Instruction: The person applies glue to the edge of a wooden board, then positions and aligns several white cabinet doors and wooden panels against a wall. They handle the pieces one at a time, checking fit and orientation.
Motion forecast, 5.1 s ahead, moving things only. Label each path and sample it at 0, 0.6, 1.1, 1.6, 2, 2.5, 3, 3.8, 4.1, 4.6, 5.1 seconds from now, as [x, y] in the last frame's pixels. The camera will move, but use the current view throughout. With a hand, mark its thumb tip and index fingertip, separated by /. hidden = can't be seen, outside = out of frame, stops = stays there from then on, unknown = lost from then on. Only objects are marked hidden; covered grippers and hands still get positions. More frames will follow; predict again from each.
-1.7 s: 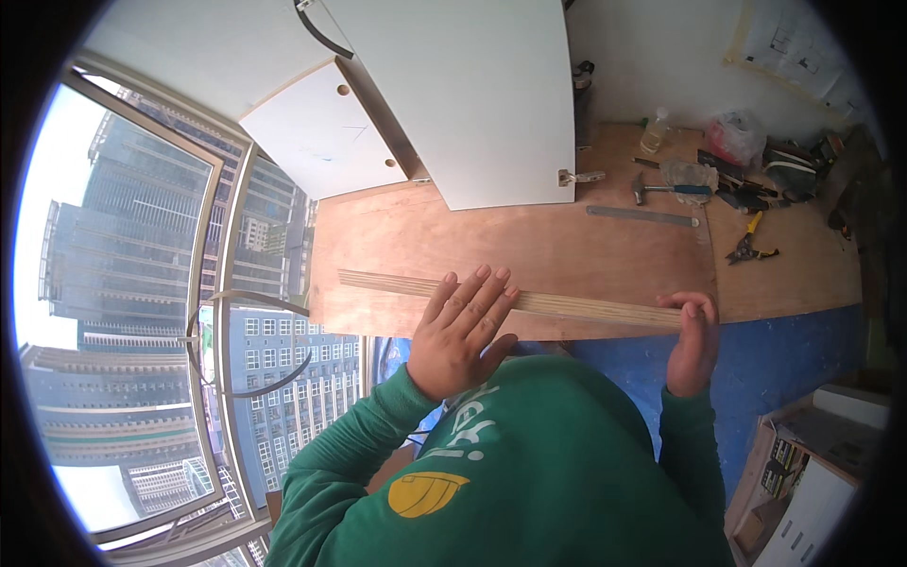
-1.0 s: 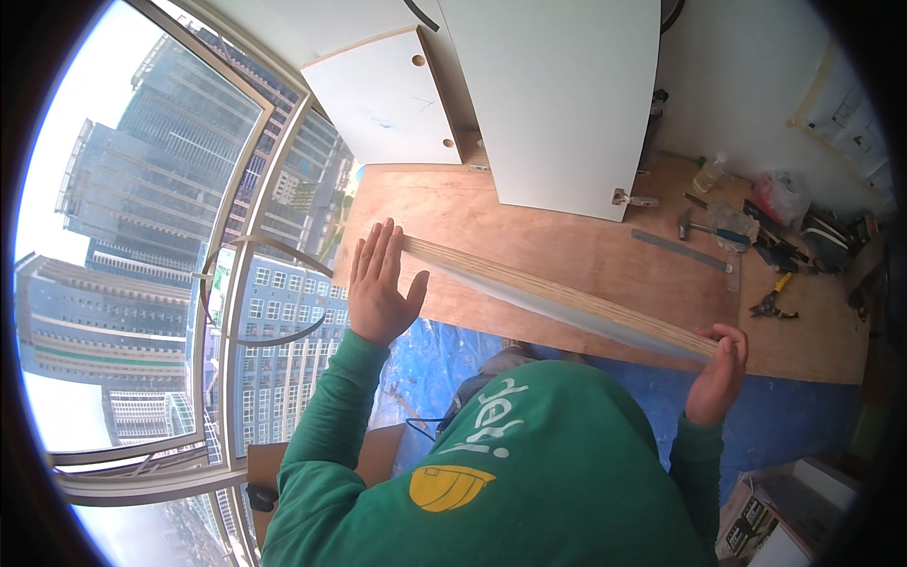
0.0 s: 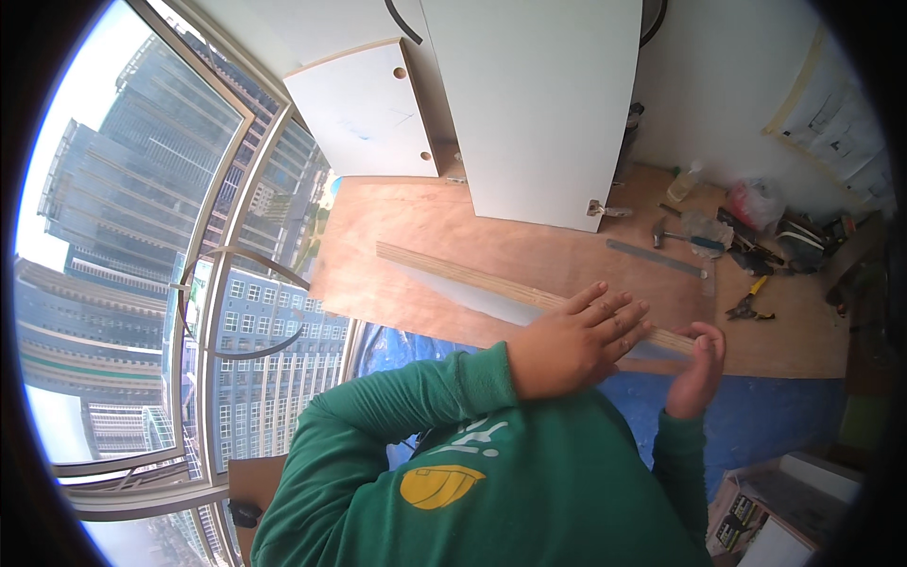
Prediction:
plywood board with white face: [522, 298] [536, 312] [539, 315] [542, 317] [542, 317] [541, 319] [546, 321] [577, 323] stops
left hand: [610, 371]/[648, 324] [609, 289]/[599, 240] [607, 292]/[591, 255] [605, 292]/[591, 256] [604, 292]/[590, 255] [602, 294]/[589, 257] [601, 293]/[590, 257] [596, 283]/[587, 245] [597, 278]/[587, 242] [601, 281]/[595, 246] [593, 269]/[585, 234]
right hand: [703, 339]/[694, 326] [700, 344]/[691, 332] [710, 345]/[691, 342] [708, 341]/[688, 342] [702, 340]/[688, 339] [702, 342]/[685, 342] [699, 342]/[683, 342] [674, 352]/[674, 325] [647, 382]/[656, 378] [608, 489]/[606, 485] [648, 405]/[661, 394]

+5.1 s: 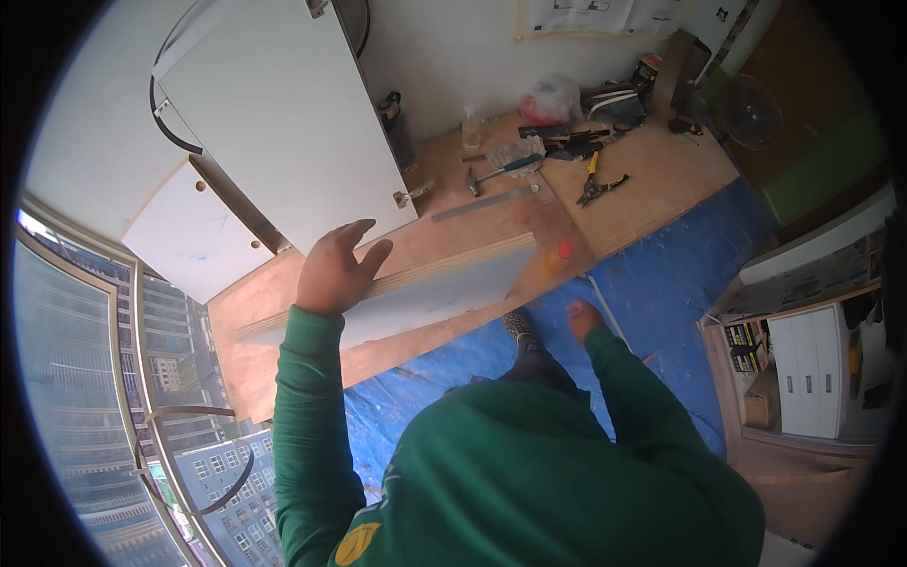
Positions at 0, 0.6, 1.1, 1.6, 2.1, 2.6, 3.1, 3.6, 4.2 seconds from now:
plywood board with white face: [404, 295] [425, 321] [418, 323] [416, 334] [418, 340] [417, 330] [416, 335] [419, 330] [420, 312]
orange glue bottle with red cap: [557, 258] [560, 252] [580, 161] [576, 164] stops
left hand: [385, 244]/[369, 224] [299, 275]/[282, 286] [282, 284]/[272, 299] [282, 302]/[273, 315] [281, 308]/[273, 320] [282, 290]/[272, 306] [284, 303]/[276, 320] [296, 306]/[284, 323] [305, 281]/[291, 299]
right hand: [563, 323]/[568, 307] [539, 293]/[539, 269] [557, 184]/[568, 173] [555, 188]/[561, 182] [566, 243]/[563, 242] [561, 248]/[562, 251] [559, 128]/[558, 127] [557, 147]/[562, 137] [557, 146]/[563, 145]

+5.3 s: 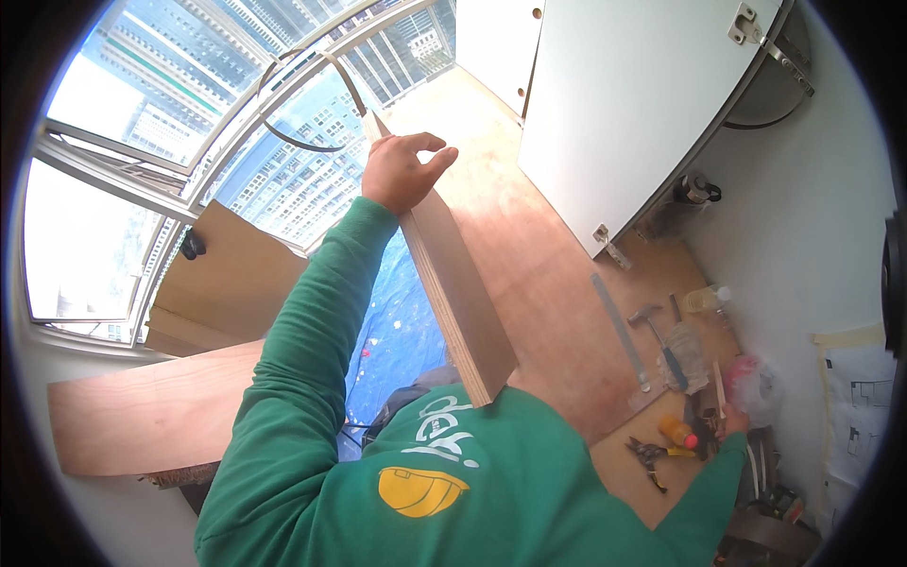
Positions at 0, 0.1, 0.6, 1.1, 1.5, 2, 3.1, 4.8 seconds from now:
plywood board with white face: [446, 276] [448, 271] [454, 260] [469, 274] [475, 269] [478, 268] [478, 271] [491, 283]
wooden sanding block with black sandpaper: [714, 391] [727, 399] [771, 428] [626, 411] [563, 383] [541, 389] [538, 328] [506, 420]
left hand: [449, 154]/[436, 148] [454, 149]/[441, 145] [465, 140]/[454, 139] [476, 138]/[461, 136] [482, 134]/[467, 132] [477, 131]/[465, 129] [477, 128]/[467, 125] [486, 129]/[477, 129]
right hand: [726, 404]/[726, 413] [739, 410]/[734, 419] [765, 471]/[756, 442] [625, 475]/[622, 381] [537, 428]/[584, 372] [522, 426]/[569, 368] [511, 355]/[574, 273] [513, 440]/[541, 375]

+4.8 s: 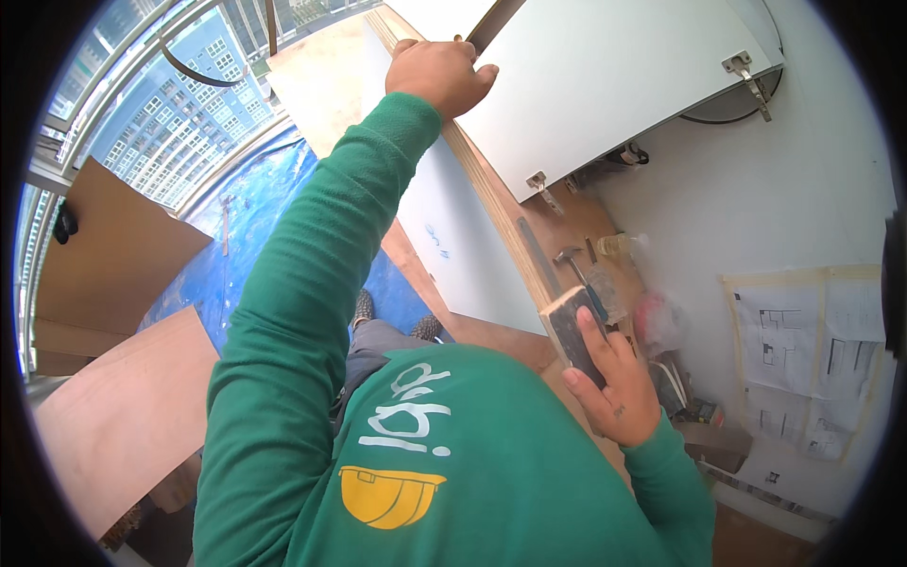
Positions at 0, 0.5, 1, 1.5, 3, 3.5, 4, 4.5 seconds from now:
plywood board with white face: [465, 220] [455, 213] [449, 206] [457, 207] [460, 216] stops
wooden sanding block with black sandpaper: [581, 344] [609, 375] [566, 306] [585, 335] [568, 324] [582, 356] [566, 319] [576, 355]
right hand: [563, 368]/[580, 300] [589, 402]/[620, 328] [535, 316]/[558, 261] [581, 321]/[579, 291] [544, 331]/[578, 263] [557, 352]/[592, 289] [542, 322]/[577, 264] [548, 351]/[585, 294]

